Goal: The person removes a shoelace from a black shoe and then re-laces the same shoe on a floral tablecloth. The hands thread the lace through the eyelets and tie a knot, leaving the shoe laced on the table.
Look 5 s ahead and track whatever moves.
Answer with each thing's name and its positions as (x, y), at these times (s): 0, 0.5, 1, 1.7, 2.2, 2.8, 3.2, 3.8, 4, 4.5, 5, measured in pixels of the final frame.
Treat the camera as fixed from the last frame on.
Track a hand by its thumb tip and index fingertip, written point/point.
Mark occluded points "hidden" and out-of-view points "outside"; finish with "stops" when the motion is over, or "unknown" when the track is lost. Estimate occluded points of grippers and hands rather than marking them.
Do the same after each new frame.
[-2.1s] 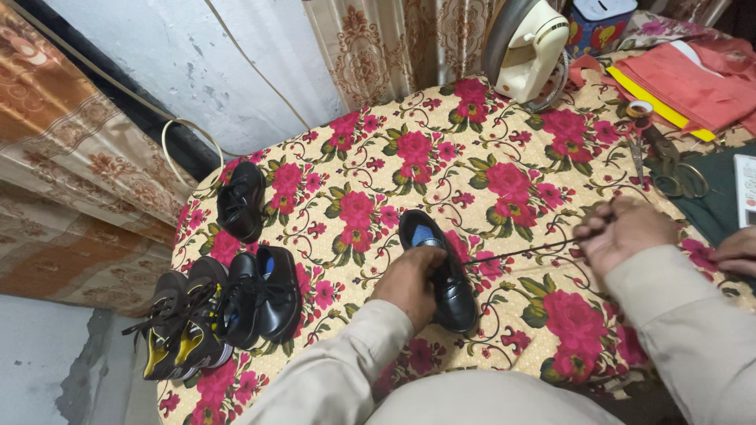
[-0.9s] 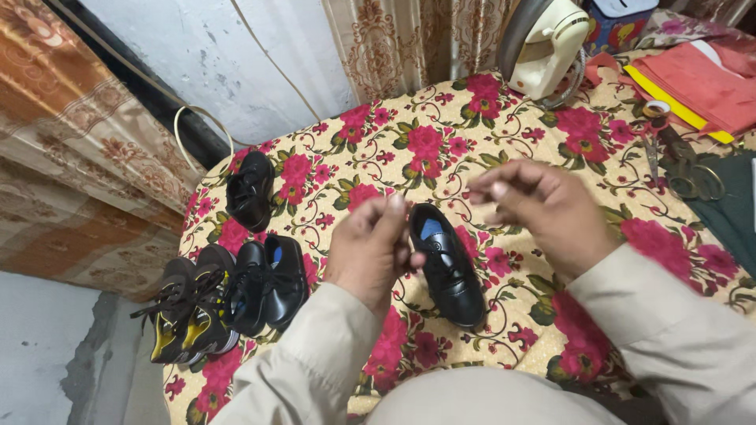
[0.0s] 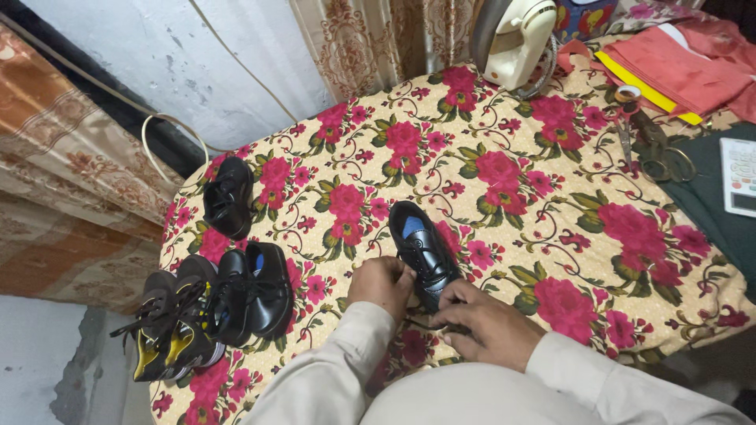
black shoelace: (421, 267) (420, 266) (427, 264) (426, 270) (430, 276) (431, 269) (439, 255) (459, 233) (459, 232) (466, 236) (448, 207)
left hand: (411, 272)/(406, 274) (416, 271)/(411, 267) (413, 271)/(411, 271) (416, 275)/(412, 260) (413, 274)/(410, 259) (413, 277)/(411, 249) (420, 280)/(410, 225) (418, 281)/(416, 229) (420, 284)/(416, 237) (417, 280)/(419, 236) (445, 197)/(457, 200)
right hand: (451, 343)/(434, 322) (450, 342)/(431, 323) (441, 285)/(433, 265) (437, 273)/(429, 264) (435, 279)/(428, 269) (438, 274)/(438, 271) (453, 251)/(452, 247) (530, 182)/(522, 183) (534, 171)/(528, 176) (538, 171)/(535, 172) (456, 190)/(456, 181)

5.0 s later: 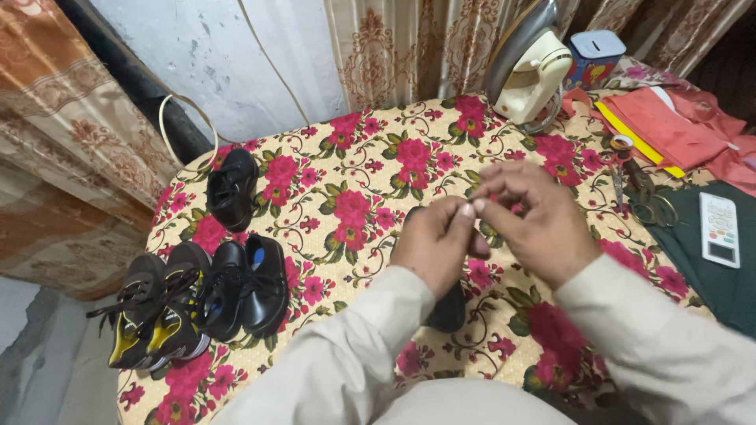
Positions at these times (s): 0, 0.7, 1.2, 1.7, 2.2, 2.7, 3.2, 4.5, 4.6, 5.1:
black shoelace: (468, 224) (435, 284) (446, 269) (457, 268) (455, 270) (454, 271) (452, 270) (448, 272) (444, 271) (441, 279)
left hand: (466, 214)/(475, 219) (430, 270)/(426, 271) (445, 265)/(438, 270) (449, 263)/(445, 261) (448, 266)/(440, 265) (447, 271)/(443, 266) (446, 268)/(446, 267) (444, 297)/(445, 286) (440, 294)/(441, 283) (441, 309)/(438, 292)
right hand: (479, 209)/(478, 201) (455, 280)/(461, 274) (450, 273)/(458, 270) (467, 270)/(464, 267) (462, 273)/(460, 272) (458, 271)/(456, 268) (456, 273)/(457, 270) (468, 327)/(466, 256) (454, 343)/(459, 253) (444, 346)/(445, 249)

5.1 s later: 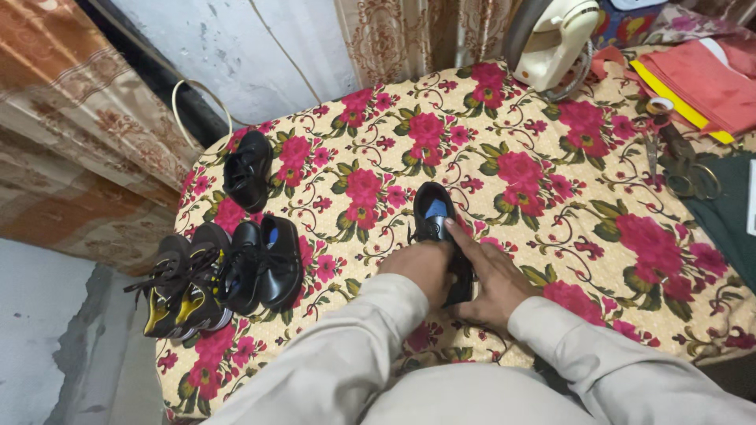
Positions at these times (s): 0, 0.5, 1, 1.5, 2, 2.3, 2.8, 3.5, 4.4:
black shoelace: (446, 250) (442, 252) (454, 248) (444, 252) (484, 240) (500, 230) (449, 218) (435, 251) (439, 247)
left hand: (446, 280)/(443, 264) (440, 277)/(432, 276) (446, 250)/(447, 246) (439, 263)/(436, 255) (423, 253)/(448, 220) (423, 253)/(448, 218) (451, 205)/(456, 183) (427, 249)/(425, 253) (429, 243)/(426, 242)
right hand: (449, 317)/(451, 219) (449, 318)/(453, 213) (455, 310)/(472, 210) (448, 316)/(469, 224) (561, 219)/(552, 213) (611, 186)/(603, 180) (464, 191)/(463, 181) (447, 259)/(452, 243) (443, 257)/(445, 247)

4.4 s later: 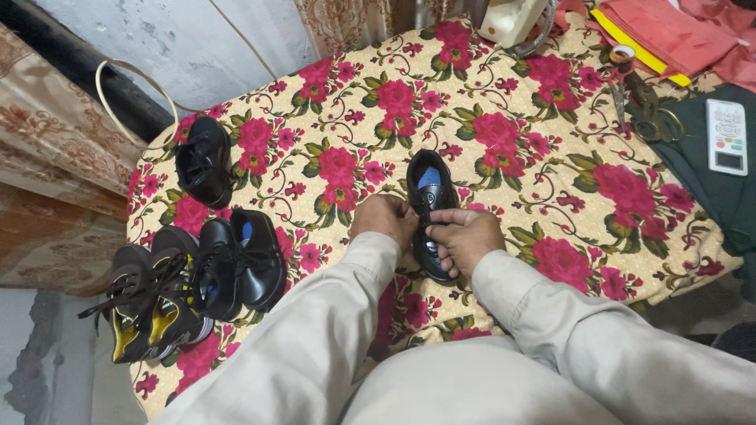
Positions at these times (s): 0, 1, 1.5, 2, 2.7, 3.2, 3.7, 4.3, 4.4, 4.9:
black shoelace: (424, 220) (423, 218) (427, 219) (438, 205) (448, 176) (435, 207) (443, 202) (449, 206) (449, 206) (449, 200)
left hand: (414, 216)/(410, 216) (418, 218)/(412, 212) (420, 219)/(405, 222) (419, 215)/(407, 206) (450, 167)/(442, 153) (432, 178)/(433, 183) (439, 194)/(432, 194) (442, 198)/(439, 193) (443, 199)/(438, 193) (437, 195)/(440, 194)
right hand: (429, 229)/(430, 219) (433, 218)/(430, 207) (434, 217)/(433, 210) (451, 198)/(451, 194) (457, 162)/(459, 162) (464, 180)/(468, 170) (446, 206)/(456, 201) (456, 205)/(457, 199) stops

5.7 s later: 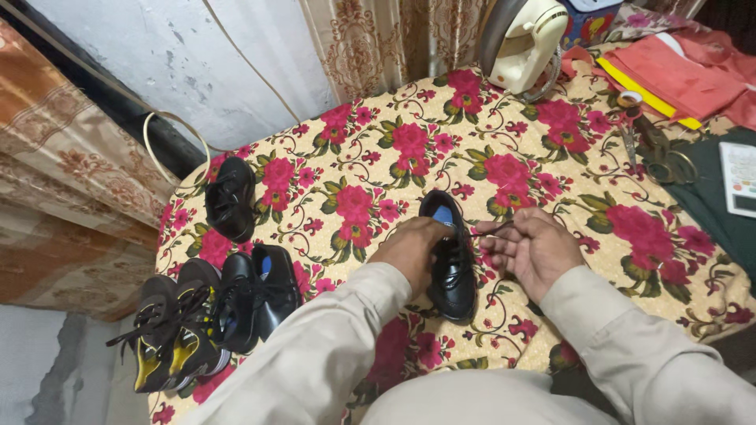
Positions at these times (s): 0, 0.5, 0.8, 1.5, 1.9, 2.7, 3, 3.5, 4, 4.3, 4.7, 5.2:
black shoelace: (469, 238) (466, 246) (459, 243) (458, 244) (460, 249) (450, 240) (460, 241) (461, 240) (457, 240) (450, 246) (450, 242) (460, 243)
left hand: (426, 259)/(450, 235) (461, 298)/(449, 278) (457, 289)/(450, 275) (445, 264)/(447, 256) (453, 272)/(447, 261) (435, 251)/(443, 241) (445, 257)/(454, 247) (452, 265)/(452, 245) (437, 263)/(438, 254) (439, 272)/(439, 266) (441, 275)/(438, 264) (433, 259)/(424, 233)
right hand: (520, 220)/(517, 219) (492, 219)/(486, 208) (477, 236)/(469, 223) (479, 244)/(454, 219) (479, 246)/(461, 223) (470, 242)/(458, 228) (477, 242)/(467, 231) (472, 241)/(462, 231) (472, 241)/(461, 233) (472, 242)/(461, 234) (481, 238)/(465, 222) (515, 219)/(515, 211)

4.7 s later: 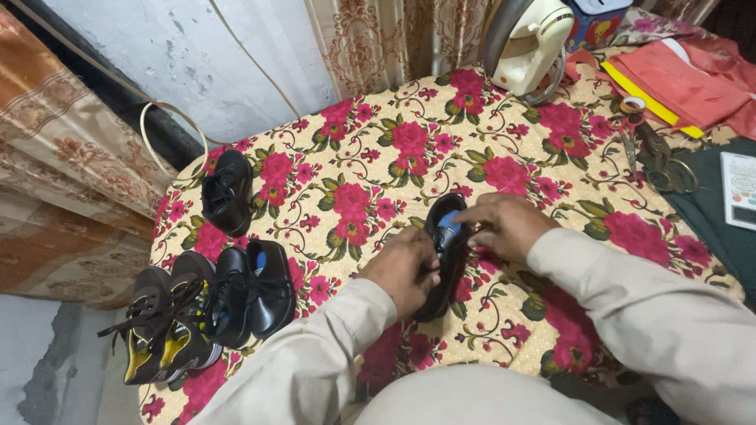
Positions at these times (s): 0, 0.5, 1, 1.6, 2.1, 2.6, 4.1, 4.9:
black leather shoe with blue insole: (441, 256) (438, 258) (450, 263) (449, 262) (432, 269) stops
black shoelace: (443, 246) (453, 247) (462, 253) (449, 252) (434, 262) (432, 265) (438, 280) (433, 264)
left hand: (433, 279)/(430, 268) (426, 262)/(418, 235) (434, 272)/(422, 256) (386, 244)/(385, 259) (363, 250)/(372, 260) (412, 277)/(409, 264) (426, 253)/(438, 269) (437, 265)/(445, 273)
right hand: (474, 243)/(459, 226) (509, 225)/(509, 217) (520, 206)/(512, 212) (512, 203)/(511, 209) (504, 209)/(505, 216) (458, 258)/(456, 250) (453, 306)/(453, 305) (426, 249)/(435, 249)

